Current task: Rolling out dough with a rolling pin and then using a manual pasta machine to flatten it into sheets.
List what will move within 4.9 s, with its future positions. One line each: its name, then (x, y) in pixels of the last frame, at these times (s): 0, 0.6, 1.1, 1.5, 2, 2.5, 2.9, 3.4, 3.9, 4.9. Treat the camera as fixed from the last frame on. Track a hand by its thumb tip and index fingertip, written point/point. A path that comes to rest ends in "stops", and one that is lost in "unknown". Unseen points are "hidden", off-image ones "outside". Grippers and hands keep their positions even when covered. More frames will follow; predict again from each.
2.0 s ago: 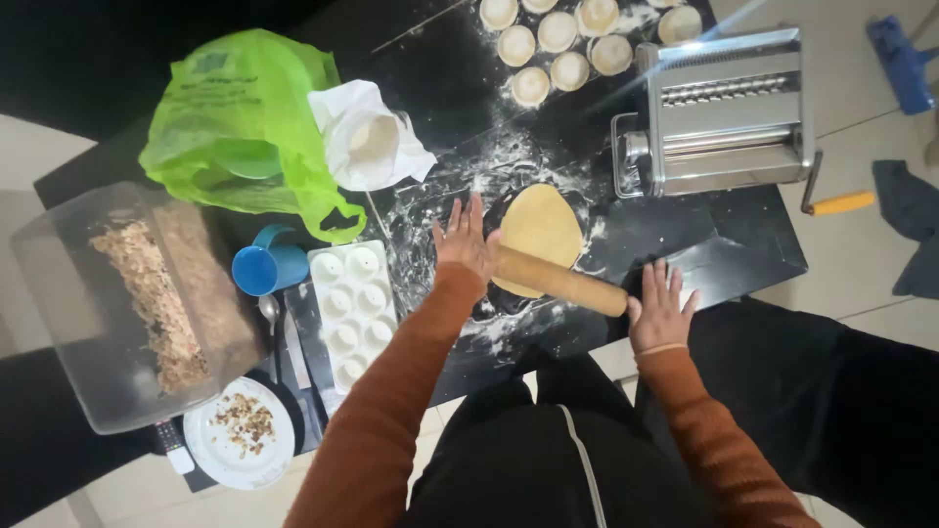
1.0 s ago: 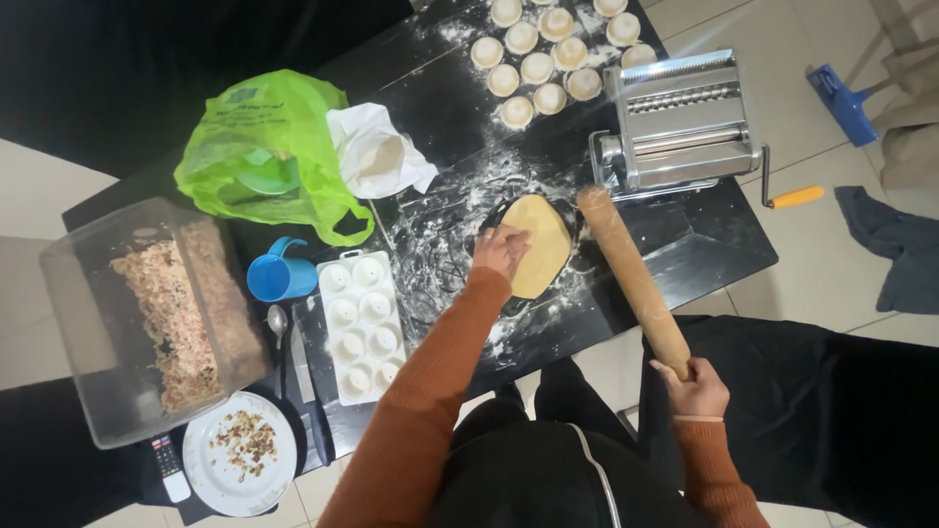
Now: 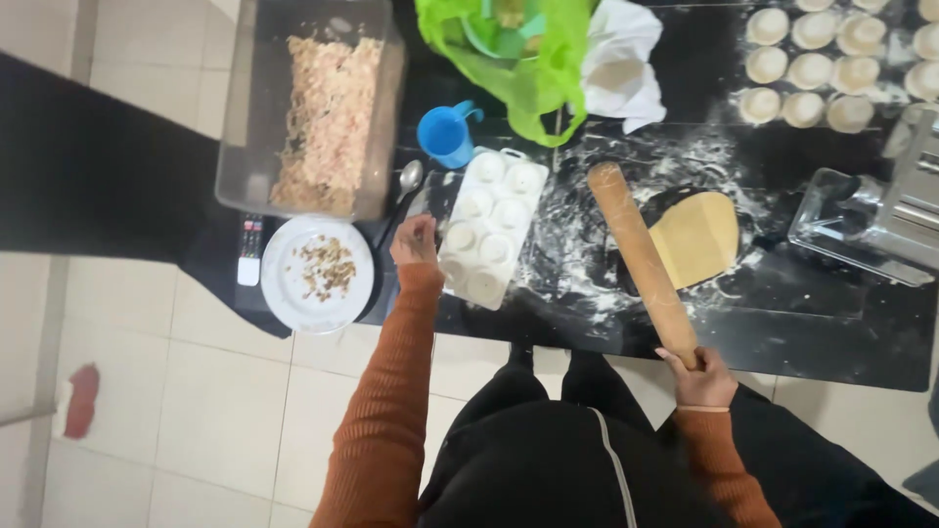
wooden rolling pin: (643, 264) (727, 281) (773, 322) (753, 307) (755, 298) (657, 260) (664, 260) (713, 251) (719, 244) (743, 230)
yellow pasta dough: (694, 241) (694, 241) (676, 242) (670, 248) (683, 254) (658, 246) (658, 246) (658, 246) (658, 246) (692, 228)
left hand: (431, 221)/(426, 220) (595, 218)/(593, 206) (680, 210)/(668, 190) (677, 218)/(662, 218) (674, 237)/(666, 240) (621, 191)/(614, 166) (646, 190)/(667, 170) (722, 155)/(754, 117) (747, 151)/(757, 105) (712, 284)/(711, 233)
right hand: (660, 351)/(694, 352) (707, 372)/(737, 384) (742, 406)/(771, 424) (736, 396)/(760, 411) (738, 390)/(765, 404) (663, 340)/(695, 340) (705, 328)/(729, 314) (782, 332)/(814, 309) (788, 312)/(811, 310) (794, 300)/(786, 307)

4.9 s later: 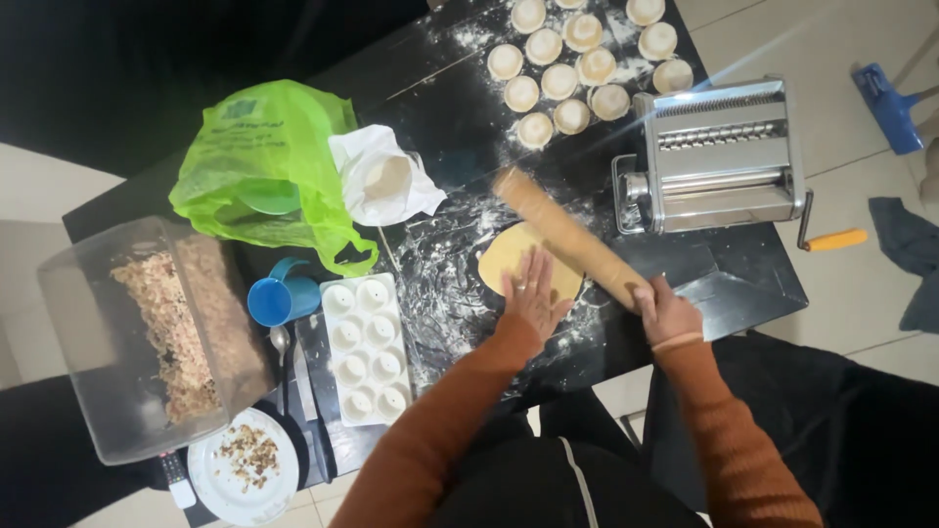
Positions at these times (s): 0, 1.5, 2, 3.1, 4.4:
wooden rolling pin: (572, 239) (551, 317) (545, 276) (545, 333) (562, 225)
yellow pasta dough: (527, 263) (533, 291) stops
left hand: (572, 301)/(547, 256) (481, 312)/(475, 280) (479, 229)/(472, 211) (484, 298)/(467, 268) (495, 305)/(463, 283)
right hand: (640, 284)/(643, 286) (605, 352)/(622, 323) (613, 255)/(620, 254) (613, 338)/(624, 347) (647, 274)/(649, 283)

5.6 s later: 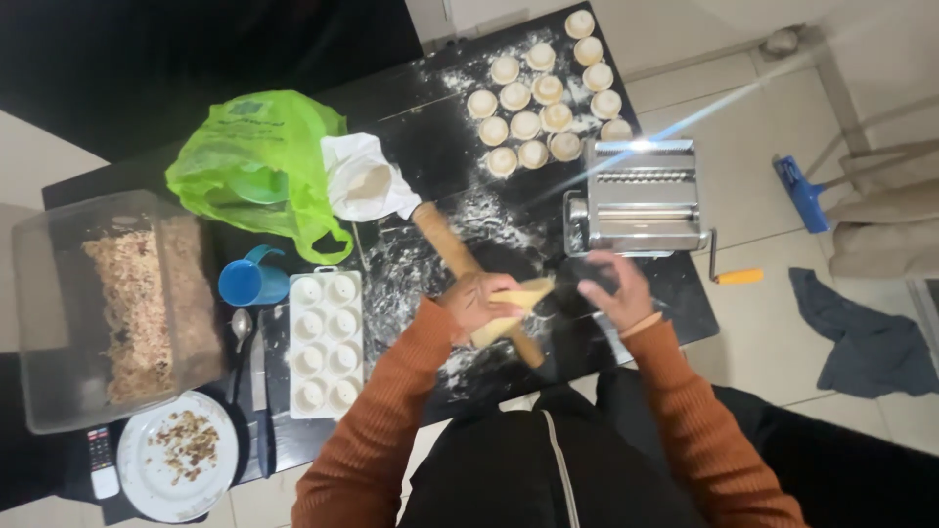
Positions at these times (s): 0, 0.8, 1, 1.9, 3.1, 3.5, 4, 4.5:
yellow pasta dough: (512, 309) (544, 293) (544, 293) (544, 293) (542, 296) (558, 290) (654, 265) (725, 185)
steel pasta machine with orange crank: (643, 195) (655, 194) (650, 193) (653, 188) (664, 193) stops
metal table clamp: (568, 223) (577, 218) (572, 216) (579, 208) (517, 228) (517, 228) (517, 228) hidden
left hand: (522, 314)/(521, 295) (589, 205)/(578, 218) (579, 212)/(572, 218) (579, 239)/(577, 213) (524, 282)/(506, 258) (549, 282)/(544, 263) (631, 281)/(622, 272) (712, 195)/(695, 183)
right hand: (585, 279)/(599, 254) (677, 207)/(681, 209) (669, 211)/(673, 218) (670, 213)/(673, 222) (718, 266)/(743, 247) (707, 286)/(720, 282) (704, 294)/(719, 291) (707, 297)/(723, 295)

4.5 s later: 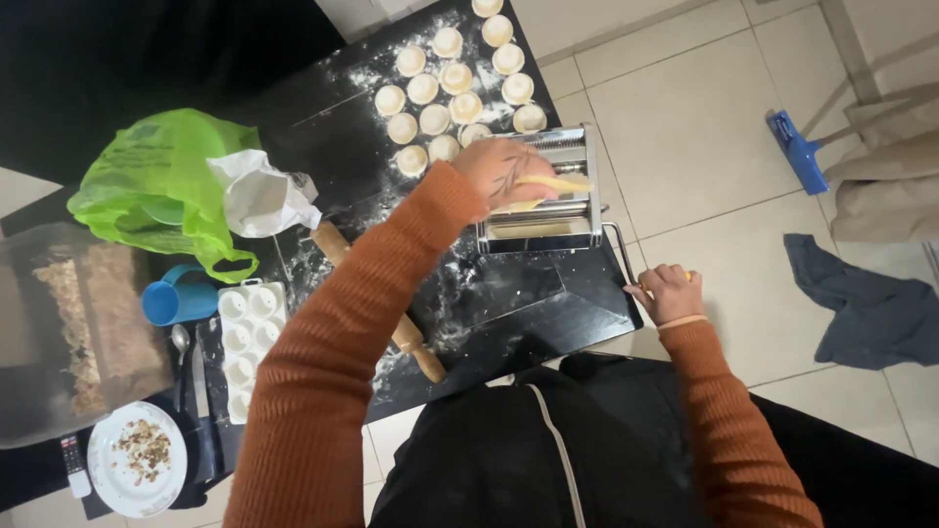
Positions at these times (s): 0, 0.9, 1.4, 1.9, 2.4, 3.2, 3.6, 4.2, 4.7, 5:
yellow pasta dough: (546, 191) (552, 200) (545, 201) (537, 197) (532, 196) (533, 204) (540, 211) (545, 214) (540, 227) (540, 235)
left hand: (555, 196)/(548, 181) (565, 202)/(559, 189) (565, 203)/(561, 191) (553, 187)/(548, 173) (545, 188)/(536, 168) (549, 196)/(537, 183) (556, 204)/(544, 192) (552, 205)/(548, 205) (515, 266)/(500, 174) (520, 263)/(496, 176)
right hand: (627, 286)/(643, 284) (635, 301)/(650, 298) (667, 249)/(693, 264) (643, 189)/(637, 181) (666, 289)/(679, 293) (648, 294)/(642, 284) (691, 232)/(704, 237) (647, 276)/(640, 267) (705, 201)/(718, 198) (665, 161)/(667, 153)

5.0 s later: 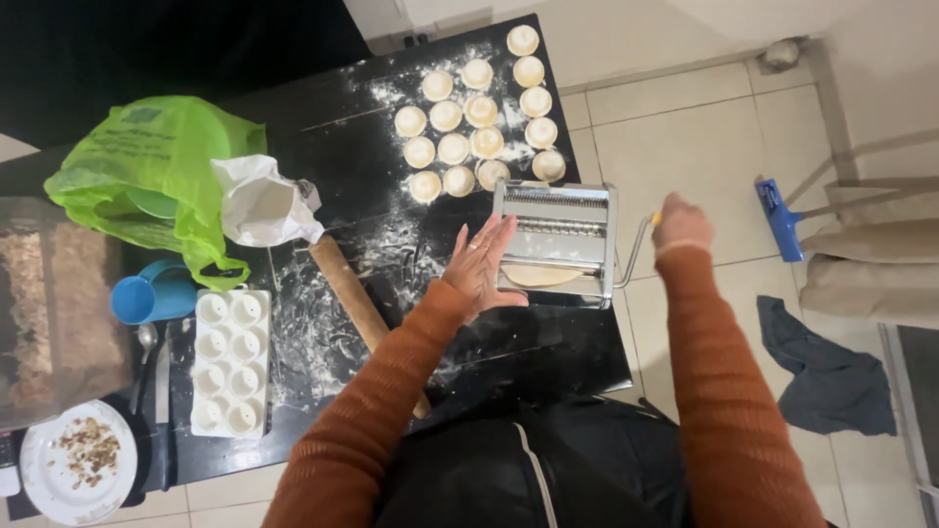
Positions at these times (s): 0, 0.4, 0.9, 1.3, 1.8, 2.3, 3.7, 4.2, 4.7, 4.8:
yellow pasta dough: (540, 274) (540, 270) (533, 265) hidden hidden hidden hidden (545, 306) (543, 316) (542, 315)
left hand: (526, 308)/(512, 220) (525, 310)/(498, 229) (487, 248)/(482, 240) (490, 248)/(486, 246) (481, 237)/(494, 259) (483, 232)/(486, 269) (500, 290)/(484, 275) (513, 306)/(499, 303) (527, 323)/(530, 295) (528, 320)/(532, 292)
right hand: (669, 219)/(671, 212) (655, 353)/(655, 347) (711, 235)/(723, 242) (649, 292)/(648, 282) (653, 330)/(654, 330) (648, 329)/(652, 327) (567, 294)/(579, 288) (566, 315)/(580, 309) (560, 320)/(571, 302) (558, 314)/(562, 298)

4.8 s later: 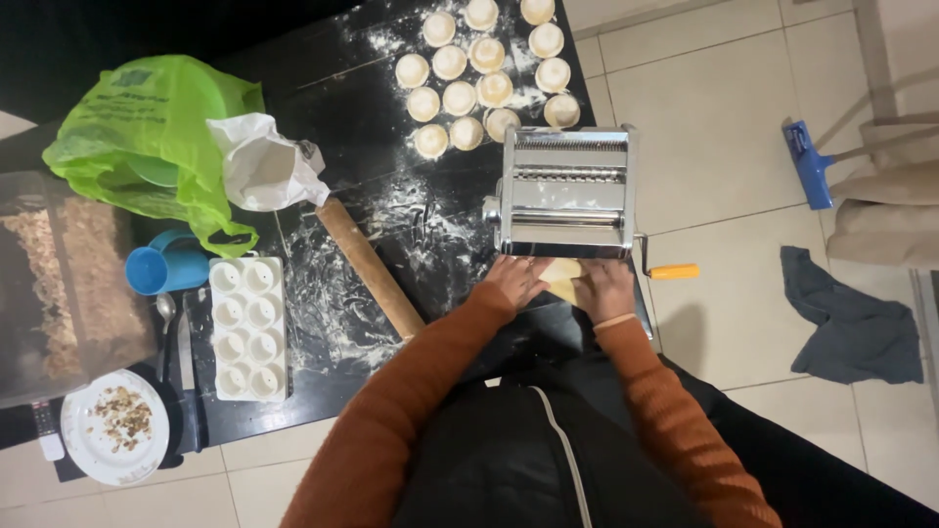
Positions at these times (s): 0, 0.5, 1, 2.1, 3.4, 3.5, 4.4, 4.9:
yellow pasta dough: (562, 277) (570, 283) (569, 299) (579, 184) (577, 183) (577, 184) (566, 186) (561, 186)
left hand: (547, 284)/(550, 255) (541, 291)/(556, 269) (579, 296)/(603, 287) (598, 162)/(592, 154) (600, 164)/(591, 167) (600, 163)/(593, 165) (578, 146)/(561, 156) (567, 141)/(558, 136)
right hand: (578, 276)/(583, 258) (573, 306)/(573, 295) (590, 329)/(582, 286) (587, 219)/(595, 196) (671, 300)/(687, 310) (692, 285)/(706, 302) (659, 320)/(669, 319) (723, 178)/(732, 200)

